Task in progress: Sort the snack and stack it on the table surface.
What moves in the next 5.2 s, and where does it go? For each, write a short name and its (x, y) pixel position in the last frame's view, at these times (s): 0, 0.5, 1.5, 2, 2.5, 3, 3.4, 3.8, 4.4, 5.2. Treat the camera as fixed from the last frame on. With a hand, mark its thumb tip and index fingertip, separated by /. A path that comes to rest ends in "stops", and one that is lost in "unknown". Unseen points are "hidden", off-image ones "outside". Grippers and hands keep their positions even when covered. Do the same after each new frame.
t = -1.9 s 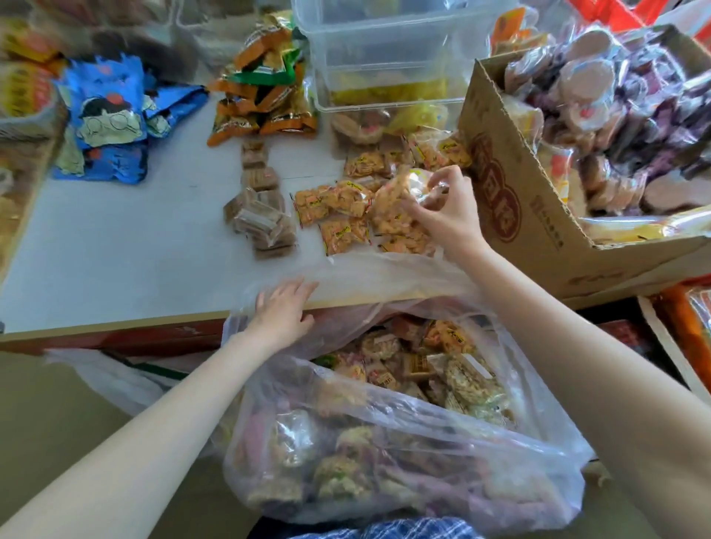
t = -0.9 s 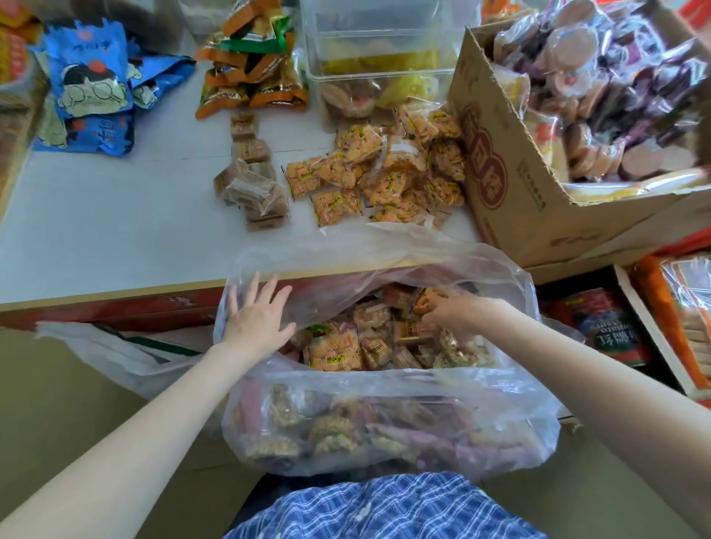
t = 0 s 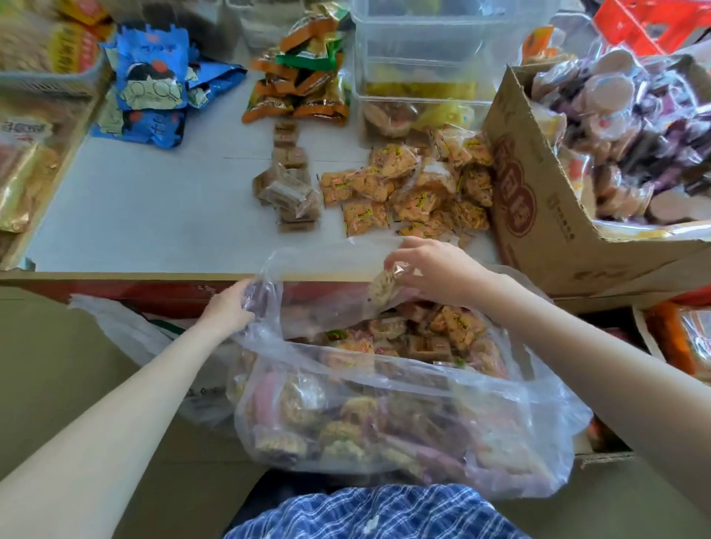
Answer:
large translucent plastic bag of snacks: (405, 383) (326, 370) (410, 391) (411, 394) (374, 377) (320, 366) (362, 372) (407, 392) stops
round grain cake in green-edged wrapper: (384, 287) (220, 230) (166, 163) stops
round grain cake in pink-edged wrapper: hidden hidden hidden (441, 348) (265, 238) (191, 203) stops
orange cracker packet: (350, 353) (350, 353) (350, 353) (350, 353) (350, 353) (350, 353) (350, 353) (350, 353) (347, 367) (430, 180)
left hand: (253, 313)/(253, 273) (204, 294)/(208, 289) (309, 361)/(283, 309) (262, 355)/(271, 303) (224, 309)/(231, 285) (198, 284)/(212, 274) (238, 282)/(243, 274) (265, 343)/(265, 320) (255, 376)/(256, 328) (281, 302)/(277, 276)
right hand: (396, 275)/(383, 264) (224, 218)/(234, 220) (466, 365)/(428, 360) (449, 328)/(445, 323) (286, 229)/(291, 220) (210, 222)/(226, 213) (283, 221)/(272, 218) (394, 351)/(386, 343) (370, 362)/(357, 339) (444, 190)/(456, 186)

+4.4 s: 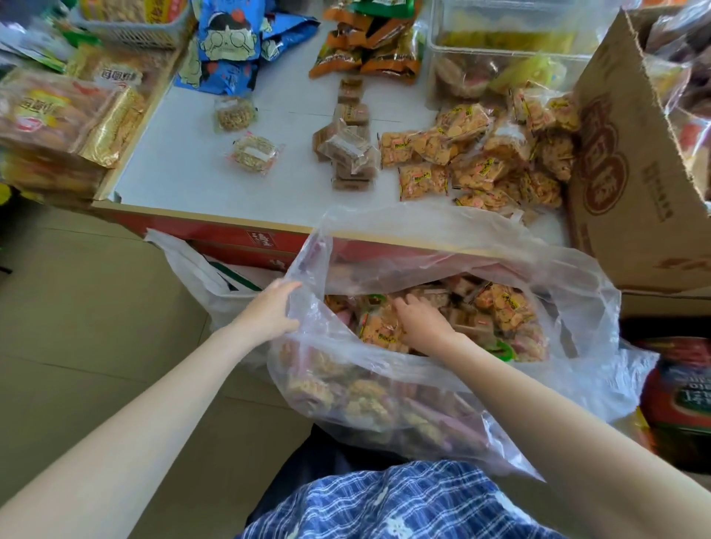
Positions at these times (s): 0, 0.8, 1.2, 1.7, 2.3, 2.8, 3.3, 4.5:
large translucent plastic bag of snacks: (439, 356) (445, 356) (447, 361) (437, 366) (436, 364) (406, 346) (412, 352) (421, 366)
orange cracker packet: (383, 330) (500, 140) (548, 112) stops
wrapped brown square snack: hidden (472, 322) (472, 322) (452, 333) (411, 218) (350, 186) (338, 188) (338, 188)
wrapped brown square snack: hidden hidden hidden hidden (469, 327) (469, 327) (469, 327) (349, 173)
left hand: (296, 319)/(301, 275) (328, 253)/(326, 228) (324, 283)/(321, 249) (319, 298)/(315, 258) (297, 277)/(311, 244) (288, 252)/(295, 226) (296, 251)/(302, 222) (285, 284)/(297, 249)
right hand: (408, 327)/(397, 304) (516, 149)/(532, 145) (512, 189)/(506, 181) (457, 344)/(431, 344) (420, 215)/(435, 204) (357, 185)/(373, 188) (388, 172)/(377, 161) (364, 189)/(356, 162)

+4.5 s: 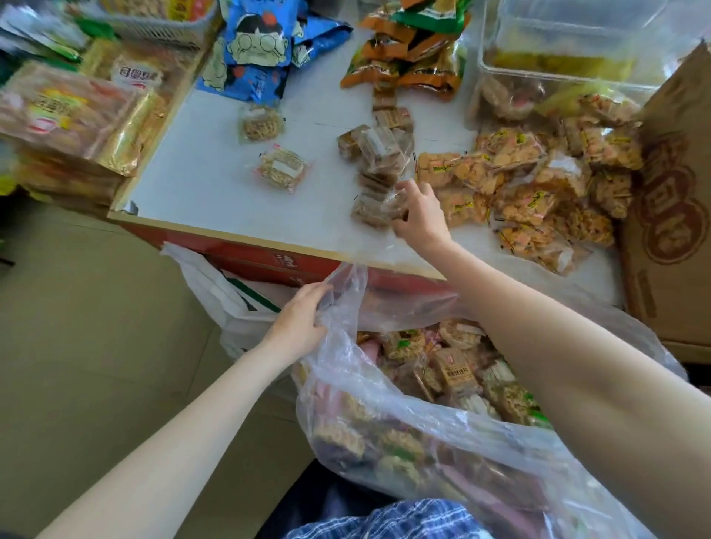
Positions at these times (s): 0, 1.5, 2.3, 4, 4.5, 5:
large translucent plastic bag of snacks: (467, 422) (463, 417) (483, 416) (462, 394) (457, 386) (469, 406)
wrapped brown square snack: (453, 370) (378, 171) (383, 161) stops
wrapped brown square snack: hidden hidden (430, 351) hidden (376, 110) (350, 119)
left hand: (317, 320)/(331, 281) (320, 302)/(320, 271) (316, 344)/(322, 278) (313, 271)/(313, 244) (311, 273)/(313, 246) (326, 283)/(318, 251)
right hand: (406, 219)/(399, 188) (385, 188)/(381, 171) (428, 366)/(420, 363) unknown

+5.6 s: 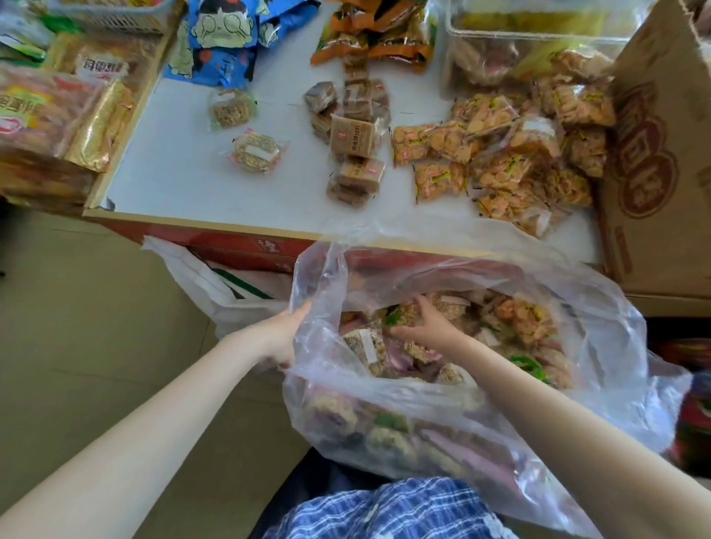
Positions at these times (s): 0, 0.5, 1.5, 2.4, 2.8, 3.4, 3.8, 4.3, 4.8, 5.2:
large translucent plastic bag of snacks: (472, 383) (458, 381) (391, 336) (391, 336) (391, 336) (471, 366) (465, 365) (402, 348) (402, 348) (466, 374)
round grain cake in green-edged wrapper: (231, 108) (231, 108) (231, 108) (229, 107) (180, 107) stops
round grain cake with green ring label: (398, 318) (431, 268) (215, 144) (139, 163) stops
round grain cake in clear wrapper with white strip: hidden hidden hidden hidden hidden hidden (365, 304) (260, 194) (233, 170) (233, 170)
left hand: (285, 359)/(312, 291) (335, 276)/(331, 243) (197, 217)/(197, 206) (152, 206)/(150, 191) (165, 208)/(163, 193) (316, 312)/(316, 291) (278, 319)/(293, 283) (207, 279)/(222, 274) (215, 257)/(223, 249) (322, 287)/(310, 252)
right hand: (389, 328)/(405, 293) (457, 264)/(451, 258) (229, 158)/(217, 148) (225, 123)/(218, 101) (206, 126)/(189, 114) (388, 330)/(385, 312) (370, 305)/(372, 286) (267, 178)/(280, 186) (265, 180)/(263, 174) (412, 289)/(405, 289)

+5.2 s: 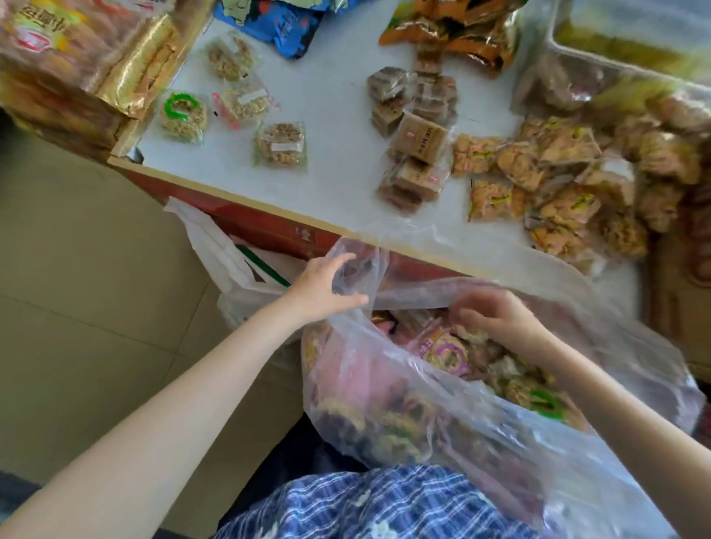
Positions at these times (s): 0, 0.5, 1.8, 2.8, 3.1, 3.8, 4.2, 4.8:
large translucent plastic bag of snacks: (489, 406) (485, 408) (480, 414) (398, 371) (398, 371) (468, 411) (450, 385) (450, 385)
round grain cake with purple ring label: (446, 355) (442, 376) (437, 374) (278, 120) (272, 114) stops
round grain cake with pink ring label: hidden hidden hidden (444, 364) (444, 364) (446, 368) (410, 233) (274, 71)
left hand: (367, 297)/(356, 254) (307, 333)/(331, 292) (324, 357)/(308, 312) (248, 255)/(263, 247) (316, 250)/(314, 238) (343, 311)/(356, 280) (305, 282)/(304, 267) (260, 260)/(271, 249)
right hand: (456, 313)/(448, 312) (455, 391)/(433, 356) (442, 397)/(448, 400) (293, 128)/(295, 138) (371, 185)/(365, 186) (453, 380)/(446, 343) (417, 229)/(432, 216) (295, 136)/(301, 139)

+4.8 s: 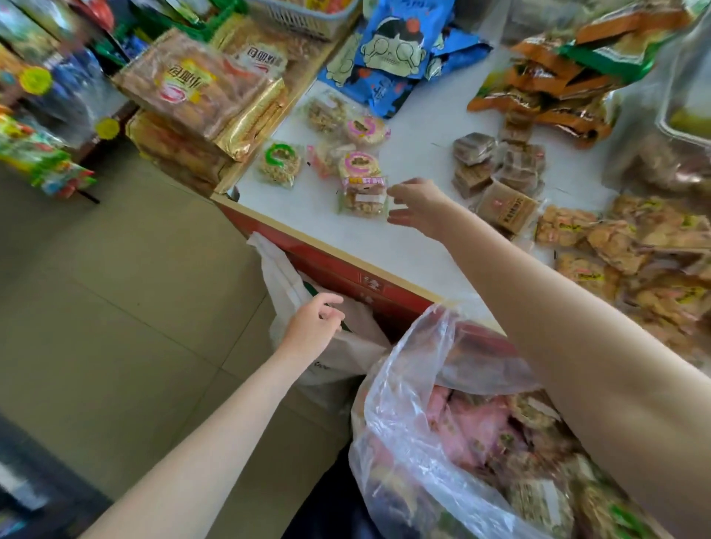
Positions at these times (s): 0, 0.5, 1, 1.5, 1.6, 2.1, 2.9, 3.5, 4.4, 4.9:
large translucent plastic bag of snacks: (489, 456) (530, 500) (504, 491) (502, 467) (502, 467) (502, 467) (539, 501) (563, 512) (557, 513) (572, 516)
round grain cake in clear wrapper with white strip: (542, 503) (542, 503) (542, 503) (490, 312) (456, 266) (367, 139) (414, 157) stops
round grain cake with bright pink label: (534, 409) (534, 409) (534, 409) (534, 409) (534, 409) (534, 409) (521, 408) (520, 332) (377, 146) (377, 146)
left hand: (335, 310)/(345, 299) (428, 386)/(442, 333) (420, 386)/(434, 333) (391, 340)/(391, 309) (369, 330)/(374, 301) (331, 314)/(336, 284) (406, 361)/(414, 328) (387, 341)/(388, 310) (419, 375)/(430, 331) (386, 355)/(413, 323)
right hand: (385, 195)/(389, 198) (561, 474)/(538, 436) (551, 475)/(546, 436) (517, 310)/(521, 302) (482, 264)/(488, 258) (398, 163)/(399, 165) (526, 426)/(525, 391) (523, 343)/(536, 337) (549, 356)/(543, 350) (453, 398)/(485, 382)

